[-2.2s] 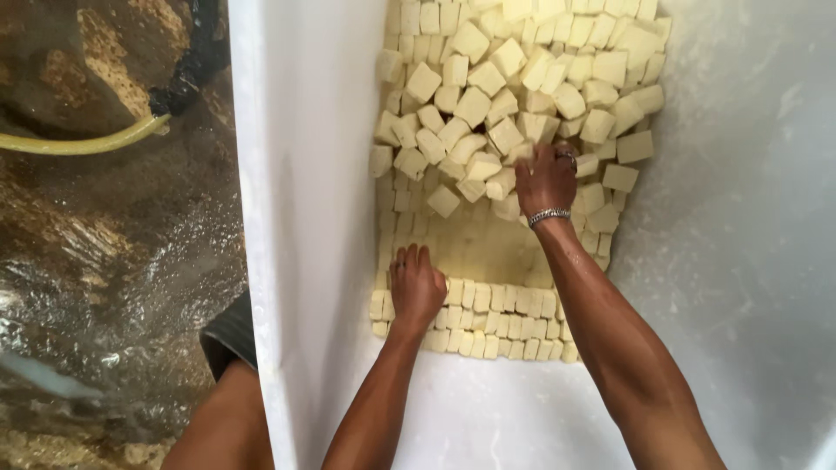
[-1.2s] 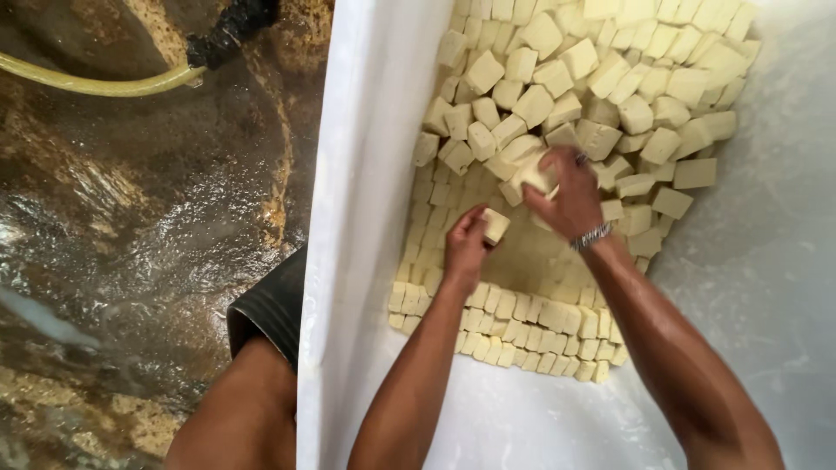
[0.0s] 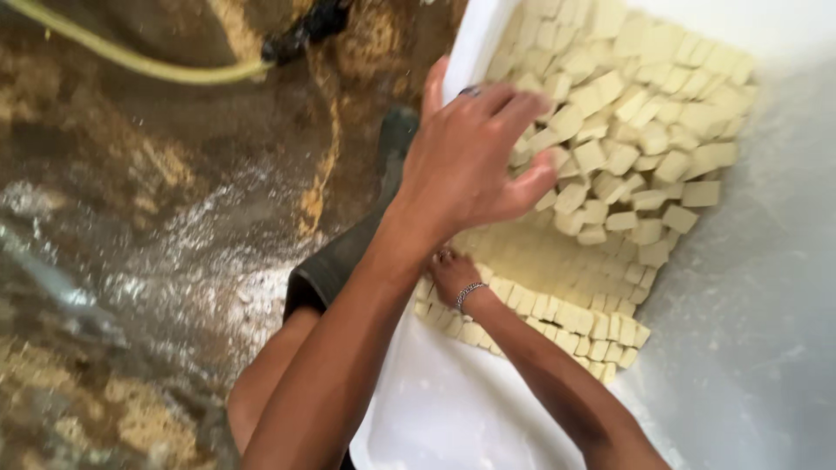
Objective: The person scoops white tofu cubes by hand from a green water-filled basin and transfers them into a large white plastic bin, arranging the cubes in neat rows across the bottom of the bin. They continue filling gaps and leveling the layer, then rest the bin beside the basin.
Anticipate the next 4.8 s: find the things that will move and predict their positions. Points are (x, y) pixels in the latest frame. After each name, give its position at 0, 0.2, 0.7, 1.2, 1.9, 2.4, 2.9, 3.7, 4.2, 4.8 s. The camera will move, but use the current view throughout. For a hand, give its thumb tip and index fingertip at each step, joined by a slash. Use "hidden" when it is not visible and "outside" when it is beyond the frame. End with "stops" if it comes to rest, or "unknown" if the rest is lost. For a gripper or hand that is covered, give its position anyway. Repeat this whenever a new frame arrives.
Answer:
handful of tofu cubes: hidden hidden (674, 206) (686, 257) (673, 225) (630, 304) (620, 309) (639, 309) stops
handful of tofu cubes: hidden hidden hidden hidden hidden hidden hidden (663, 189) (636, 217) (637, 190)
left hand: (544, 159)/(538, 114) (522, 162)/(523, 125) (480, 145)/(480, 113) (476, 130)/(467, 118) (470, 130)/(462, 117) (494, 115)/(484, 100) (495, 113)/(481, 100) (482, 123)/(468, 121) (488, 120)/(475, 111) (482, 123)/(470, 118)
right hand: (438, 278)/(419, 248) (433, 281)/(428, 243) (611, 228)/(610, 207) (632, 254)/(665, 249) (613, 237)/(637, 216) (614, 314)/(597, 296) (592, 309)/(599, 298) (660, 199)/(667, 191) (607, 220)/(638, 220) (600, 211)/(620, 189)

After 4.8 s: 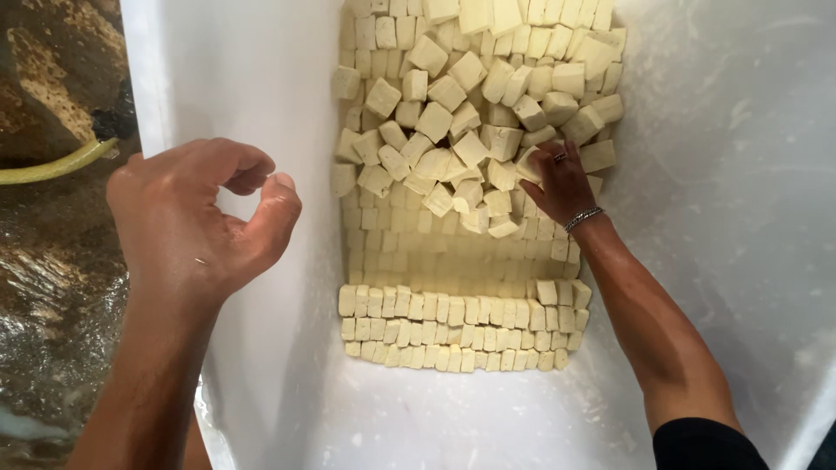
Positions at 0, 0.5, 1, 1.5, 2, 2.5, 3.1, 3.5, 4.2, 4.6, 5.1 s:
handful of tofu cubes: (533, 164) (540, 190) (527, 191) (524, 281) (520, 290) stops
handful of tofu cubes: hidden hidden hidden hidden hidden (596, 123) (523, 97) (531, 98) (429, 124) (412, 109) (466, 281)
handful of tofu cubes: hidden hidden hidden hidden hidden hidden (428, 203) (431, 163) (427, 226) (414, 248) (433, 261)
left hand: (269, 176)/(260, 171) (283, 161)/(270, 166) (277, 157)/(271, 154) (288, 140)/(277, 133) (296, 149)/(274, 141) (424, 165)/(422, 141) (428, 216)/(421, 195) (433, 178)/(425, 157) (439, 233)/(419, 204) (421, 253)/(408, 231) (445, 267)/(438, 247)
right hand: (520, 186)/(530, 159) (518, 196)/(547, 170) (511, 200)/(545, 170) (527, 290)/(506, 269) (549, 182)/(549, 167) (573, 134)/(599, 128) (507, 119)/(529, 99) (513, 110)/(540, 95) (434, 154)/(435, 127) (433, 147)/(421, 112) (472, 298)/(461, 285)

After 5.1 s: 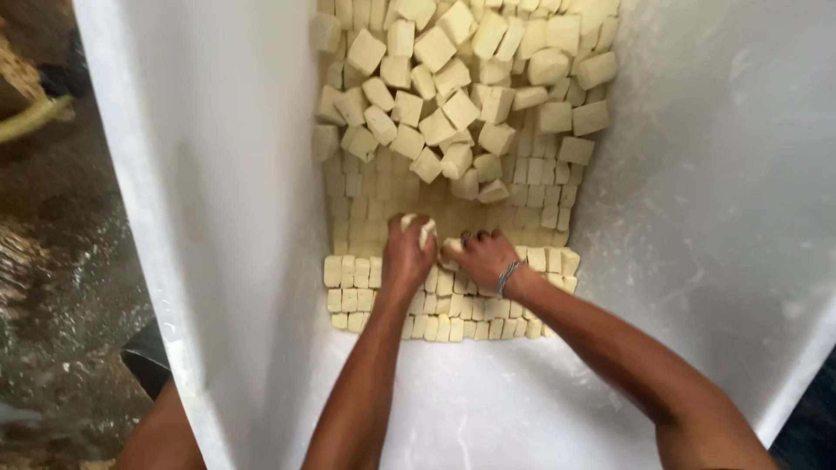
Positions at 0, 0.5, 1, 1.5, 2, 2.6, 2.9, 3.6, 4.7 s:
handful of tofu cubes: (453, 249) (464, 253) (471, 257) stops
handful of tofu cubes: (419, 230) (433, 248) (441, 249) (436, 255) stops
handful of tofu cubes: hidden hidden hidden (423, 164) (417, 178) (457, 168) (413, 191) (396, 193) (369, 210)
handful of tofu cubes: hidden hidden hidden hidden hidden hidden (476, 177) (480, 174) (447, 188)
left hand: (431, 238)/(425, 217) (444, 266)/(437, 241) (454, 269)/(452, 249) (433, 162)/(407, 158) (424, 179)/(405, 169) (475, 178)/(464, 161) (415, 188)/(404, 172) (395, 193)/(395, 175) (376, 208)/(360, 192)
right hand: (459, 269)/(448, 255) (481, 257)/(466, 237) (480, 240)/(473, 225) (501, 189)/(513, 186) (472, 102)/(504, 106) (455, 132)/(466, 105) (456, 132)/(462, 87) (478, 178)/(504, 151) (467, 198)/(441, 186)

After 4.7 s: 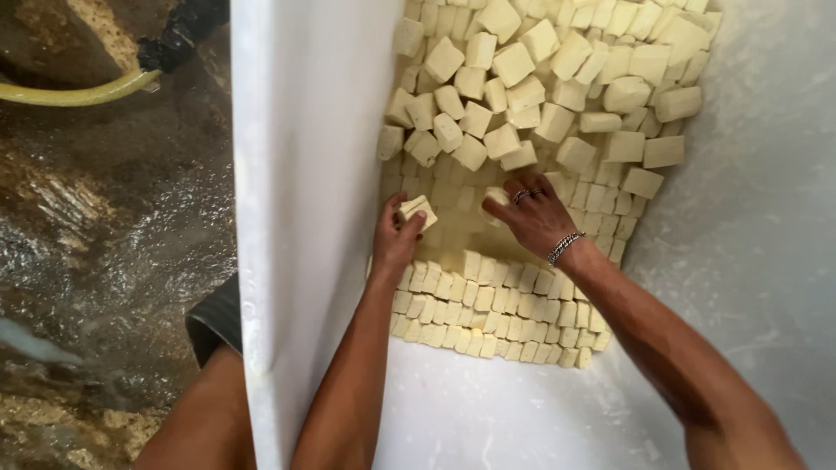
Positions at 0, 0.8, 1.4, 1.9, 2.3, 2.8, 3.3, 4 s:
handful of tofu cubes: (417, 214) (412, 210) (412, 243) (418, 256) (406, 251) hidden hidden hidden
handful of tofu cubes: (498, 202) (442, 223) (431, 250) (437, 261) (422, 252) (452, 258) stops
white tofu cube: hidden (546, 188) (546, 188) (546, 188) (546, 188) (546, 193) (410, 212) (384, 246)
left hand: (424, 213)/(409, 195) (417, 214)/(407, 198) (421, 257)/(417, 235) (416, 267)/(412, 252) (406, 228)/(399, 227) (424, 238)/(394, 221) (465, 246)/(431, 234) (438, 251)/(412, 227)
right hand: (516, 216)/(492, 200) (456, 237)/(443, 200) (444, 266)/(425, 239) (448, 275)/(441, 252) (408, 258)/(416, 248) (534, 200)/(550, 176) (428, 215)/(430, 191) (492, 197)/(490, 188)

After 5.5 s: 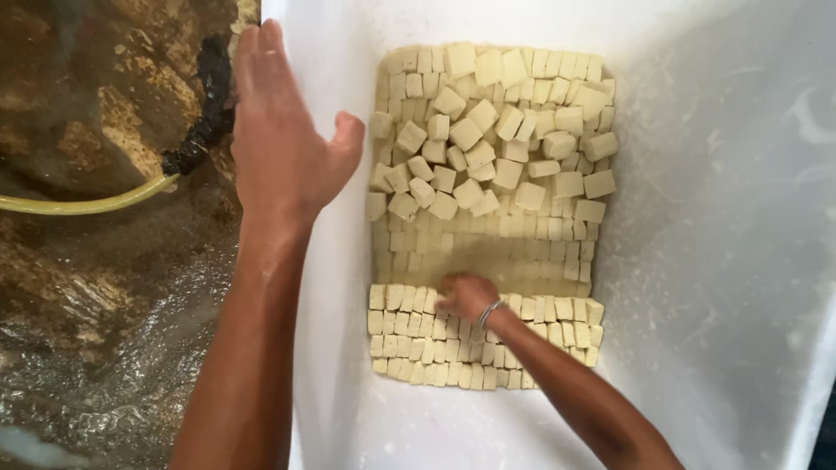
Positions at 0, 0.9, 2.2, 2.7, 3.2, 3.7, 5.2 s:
handful of tofu cubes: (509, 170) (454, 142) (454, 189) (497, 231) (557, 286) (569, 279) (569, 279)
handful of tofu cubes: hidden hidden hidden hidden hidden (562, 194) (549, 178)
left hand: (339, 120)/(276, 34) (362, 116)/(283, 15) (371, 98)/(301, 12) unknown
right hand: (441, 289)/(449, 277) (473, 159)/(485, 135) (479, 212)/(495, 179) (535, 244)/(519, 210) (566, 297)/(559, 277) (573, 236)/(571, 226) (527, 188)/(565, 175)

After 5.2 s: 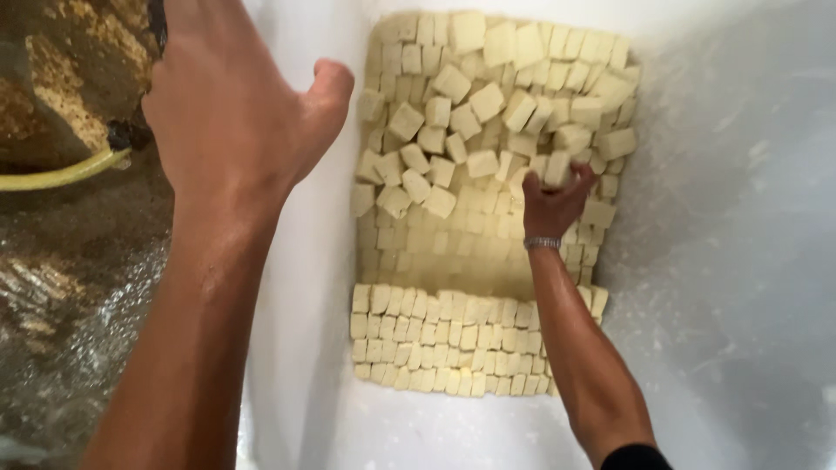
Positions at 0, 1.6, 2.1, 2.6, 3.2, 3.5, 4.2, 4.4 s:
handful of tofu cubes: (554, 170) (548, 147) (508, 278) (511, 286) stops
handful of tofu cubes: hidden hidden (557, 178) (557, 178) (550, 174) (515, 164) (484, 96) (488, 98)
left hand: (321, 70)/outside (335, 39)/(295, 32) unknown
right hand: (528, 179)/(571, 167) (519, 162)/(575, 126) (523, 292)/(500, 274) (496, 298)/(490, 277) (537, 188)/(554, 165) (508, 177)/(522, 158) (482, 110)/(492, 89) (480, 109)/(492, 87)

